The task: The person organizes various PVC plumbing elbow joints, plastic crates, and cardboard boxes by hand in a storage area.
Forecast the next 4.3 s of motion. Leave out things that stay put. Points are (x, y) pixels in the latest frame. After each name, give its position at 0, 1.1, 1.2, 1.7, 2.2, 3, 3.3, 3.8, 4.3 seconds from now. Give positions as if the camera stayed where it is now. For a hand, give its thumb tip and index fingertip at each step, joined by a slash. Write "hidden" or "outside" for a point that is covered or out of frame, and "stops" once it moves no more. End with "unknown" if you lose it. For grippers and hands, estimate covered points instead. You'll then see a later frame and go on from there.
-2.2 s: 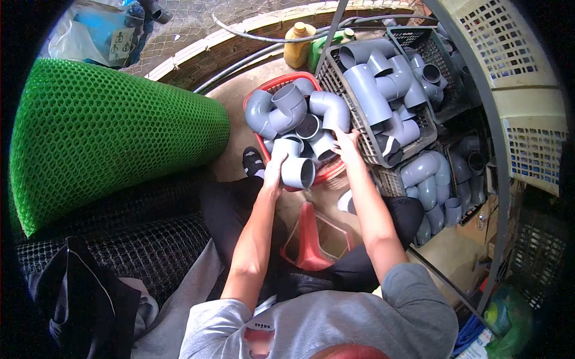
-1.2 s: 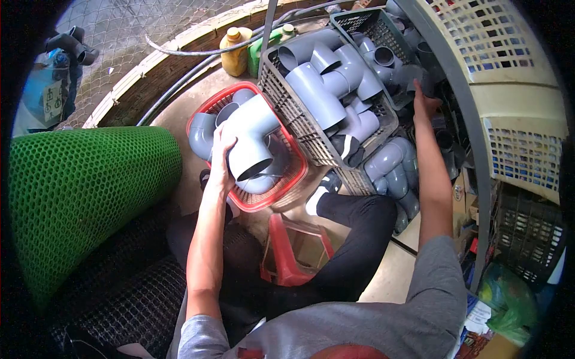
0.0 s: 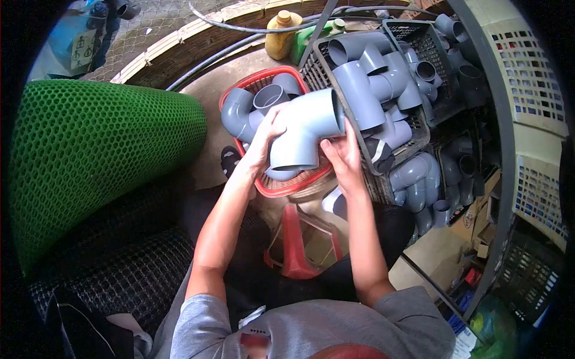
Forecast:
gray PVC elbow joint: (305, 128) (342, 158) (347, 159) (435, 123) (438, 111) (439, 96) (436, 95) (424, 88) hidden
gray PVC elbow joint: (270, 102) (273, 104) (274, 104) (281, 110) (281, 107) (283, 106) (281, 108) (281, 106) (321, 122)
left hand: (283, 127)/(289, 103) (279, 116)/(269, 95) (282, 120)/(274, 102) (284, 125)/(282, 120) (282, 125)/(281, 119) (283, 125)/(282, 121) (278, 125)/(277, 120) (276, 121)/(276, 116) (289, 113)/(294, 105)
right hand: (324, 143)/(338, 118) (357, 153)/(339, 150) (366, 155)/(348, 150) (437, 120)/(446, 129) (442, 103)/(462, 116) (431, 112)/(443, 109) (428, 105)/(435, 103) (426, 95)/(425, 84) (315, 154)/(348, 117)

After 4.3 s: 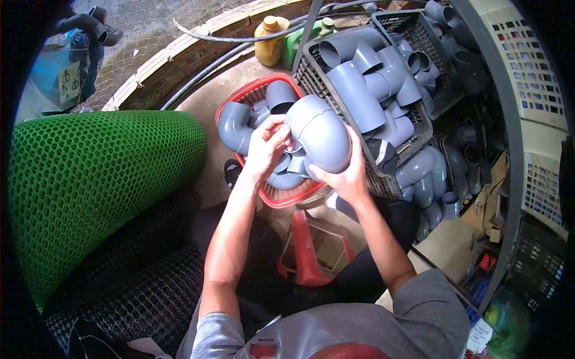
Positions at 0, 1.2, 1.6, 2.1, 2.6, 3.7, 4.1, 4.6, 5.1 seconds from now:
gray PVC elbow joint: (318, 135) (420, 152) (448, 98) (444, 92) (444, 88) stops
gray PVC elbow joint: (234, 127) (248, 120) (265, 110) (245, 113) (256, 123) (332, 125) (403, 74) (404, 29) (394, 39)
left hand: (285, 128)/(289, 117) (259, 125)/(232, 132) (276, 123)/(250, 112) (251, 130)/(232, 118) (259, 140)/(239, 125) (301, 162)/(302, 124) (297, 170)/(301, 130) (289, 182)/(294, 145) (291, 186)/(297, 153)
right hand: (316, 167)/(346, 124) (438, 157)/(427, 152) (440, 99)/(463, 105) (447, 84)/(466, 95) (439, 88)/(451, 92) (311, 167)/(345, 131) (427, 84)/(416, 81) (409, 28)/(420, 34) (405, 55)/(403, 44)

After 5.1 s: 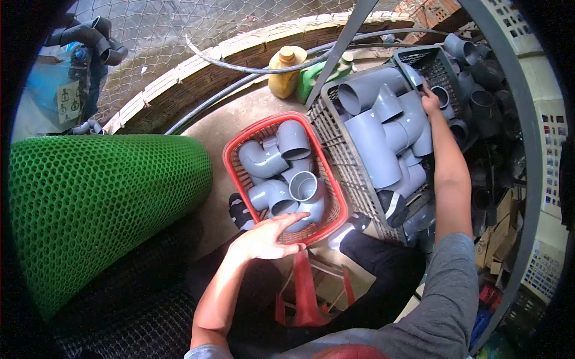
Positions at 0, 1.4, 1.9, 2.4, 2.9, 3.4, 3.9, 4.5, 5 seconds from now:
gray PVC elbow joint: (306, 197) (290, 214) (216, 163) (235, 163) (248, 172) (276, 179) (331, 171) (436, 79) (430, 76)
gray PVC elbow joint: (270, 197) hidden (268, 199) (433, 164) (437, 77) (446, 93) (446, 93) hidden hidden
left hand: (299, 249)/(308, 213) (277, 250)/(279, 198) (219, 176)/(183, 161) (240, 180)/(199, 157) (258, 185)/(220, 154) (281, 197)/(250, 164) (301, 198)/(285, 168) (292, 203)/(283, 173) (290, 209)/(286, 185)
right hand: (423, 95)/(421, 83) (297, 241)/(322, 182) (272, 203)/(300, 189) (453, 180)/(428, 170) (444, 86)/(453, 92) (327, 224)/(339, 187) (351, 211)/(370, 179) (457, 91)/(439, 93) (419, 114)/(414, 108)

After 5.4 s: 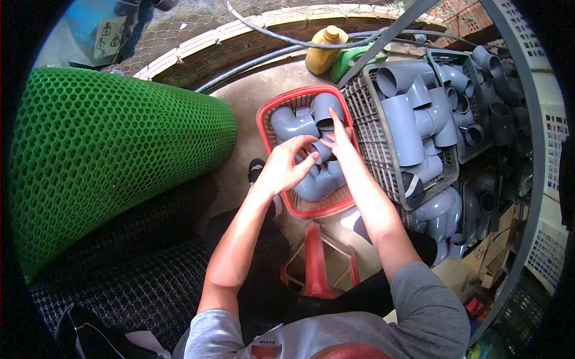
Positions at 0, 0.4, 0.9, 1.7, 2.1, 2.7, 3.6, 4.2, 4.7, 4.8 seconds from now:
gray PVC elbow joint: (326, 110) (328, 107) (255, 100) (285, 97) (308, 102) (471, 151) (465, 116) stops
gray PVC elbow joint: (291, 125) (291, 125) (295, 128) (475, 122) (473, 123) hidden hidden hidden hidden hidden
left hand: (317, 156)/(316, 141) (305, 128)/(287, 111) (247, 107)/(251, 110) (284, 109)/(277, 105) (309, 119)/(300, 107) (345, 176)/(349, 141) (333, 183)/(337, 157) (314, 174)/(319, 151) stops
right hand: (327, 111)/(333, 123) (337, 126)/(344, 118) (303, 133)/(312, 131) (476, 137)/(476, 139) (439, 156)/(450, 144) (477, 168)/(466, 157) (367, 192)/(371, 182) (332, 200)/(325, 170) (317, 195)/(329, 172) (313, 196)/(329, 174)

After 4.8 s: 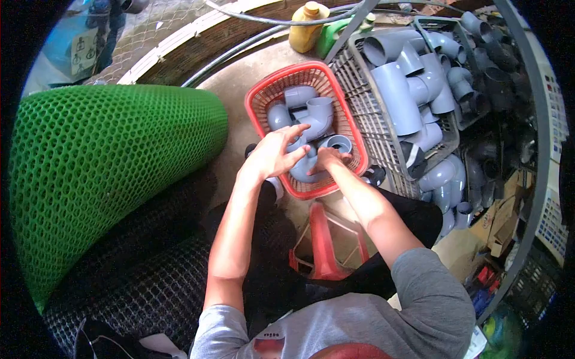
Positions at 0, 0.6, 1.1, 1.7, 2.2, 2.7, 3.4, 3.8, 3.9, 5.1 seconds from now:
gray PVC elbow joint: (305, 165) (321, 179) (450, 73) (466, 30) (487, 45) (495, 62) hidden hidden hidden hidden
gray PVC elbow joint: (336, 148) (359, 161) (445, 144) (448, 57) (455, 61) stops
gray PVC elbow joint: (316, 118) (316, 118) (316, 118) (316, 118) (316, 118) (316, 118) (316, 118) (316, 118) (316, 117) (271, 127)
left hand: (307, 150)/(308, 126) (315, 150)/(316, 126) (314, 138)/(311, 117) (319, 143)/(316, 122) (315, 144)/(312, 122) (317, 148)/(314, 126) (313, 150)/(311, 128) (298, 149)/(296, 129) (295, 146)/(292, 127) (261, 127)/(251, 110)
right hand: (312, 175)/(326, 151) (336, 194)/(349, 187) (463, 102)/(458, 109) (461, 43)/(465, 56) (488, 60)/(492, 58) (497, 80)/(502, 77) (424, 127)/(419, 119) (313, 127)/(331, 129) (309, 118)/(320, 126) (304, 116)/(313, 87)

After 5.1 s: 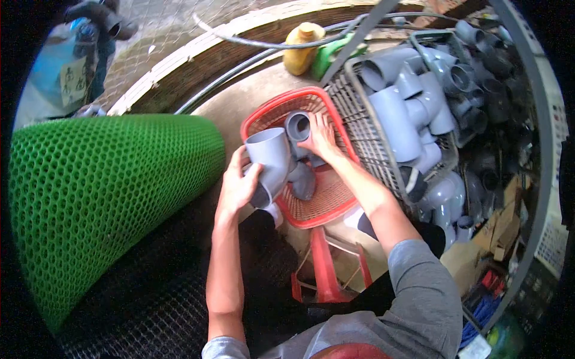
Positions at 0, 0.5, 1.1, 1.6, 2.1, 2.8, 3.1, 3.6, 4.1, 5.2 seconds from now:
gray PVC elbow joint: (269, 164) (279, 159) (293, 156) (355, 152) (476, 66) hidden hidden hidden hidden hidden
gray PVC elbow joint: (301, 131) (454, 99) (435, 44) stops
gray PVC elbow joint: (302, 181) (302, 181) (302, 181) (302, 181) (302, 181) (302, 181) (301, 179) (305, 195) (248, 150) (281, 130)
gray PVC elbow joint: (277, 145) (277, 145) (277, 145) (277, 145) (277, 145) (277, 145) (277, 145) (277, 145) (285, 171) (485, 98)
left hand: (259, 165)/(248, 145) (267, 158)/(253, 138) (283, 160)/(270, 135) (339, 182)/(330, 141) (329, 185)/(329, 152) (299, 186)/(297, 164) (281, 176)/(279, 158) (296, 179)/(276, 156) (229, 148)/(211, 145) (244, 129)/(237, 127)
right hand: (302, 144)/(310, 114) (453, 129)/(479, 115) (442, 63)/(453, 42) (365, 175)/(368, 152) (488, 66)/(481, 69) (318, 187)/(323, 175) (293, 187)/(314, 174) (314, 193)/(312, 193) (282, 156)/(278, 152) (483, 116)/(485, 109)

